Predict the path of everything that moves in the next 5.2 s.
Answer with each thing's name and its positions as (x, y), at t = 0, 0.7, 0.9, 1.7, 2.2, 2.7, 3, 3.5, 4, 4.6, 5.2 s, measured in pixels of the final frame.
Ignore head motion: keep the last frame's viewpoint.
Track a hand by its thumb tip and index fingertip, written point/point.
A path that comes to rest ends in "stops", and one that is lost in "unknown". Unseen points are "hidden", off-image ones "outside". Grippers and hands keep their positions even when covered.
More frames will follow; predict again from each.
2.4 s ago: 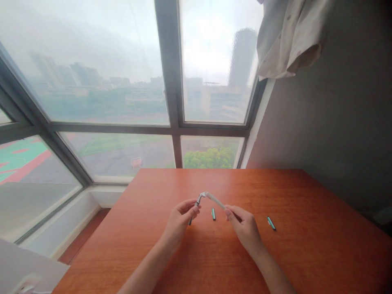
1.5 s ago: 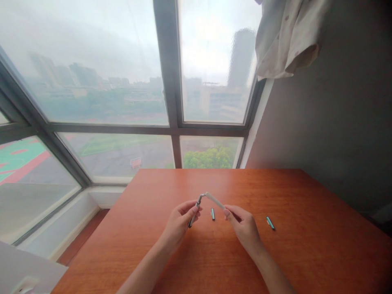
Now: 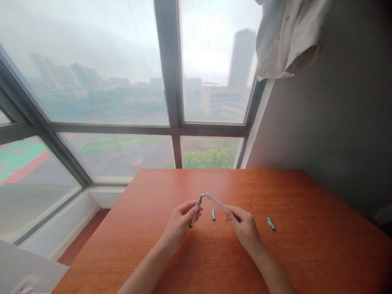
right hand: (227, 211)/(222, 213) (226, 210)/(221, 213) (226, 211)/(221, 213) (226, 211)/(223, 215) (227, 211)/(222, 215) (227, 210)/(222, 212) (228, 209)/(223, 211) (227, 210)/(222, 213) (228, 210)/(222, 211) (227, 210)/(224, 217) (227, 212)/(226, 224)

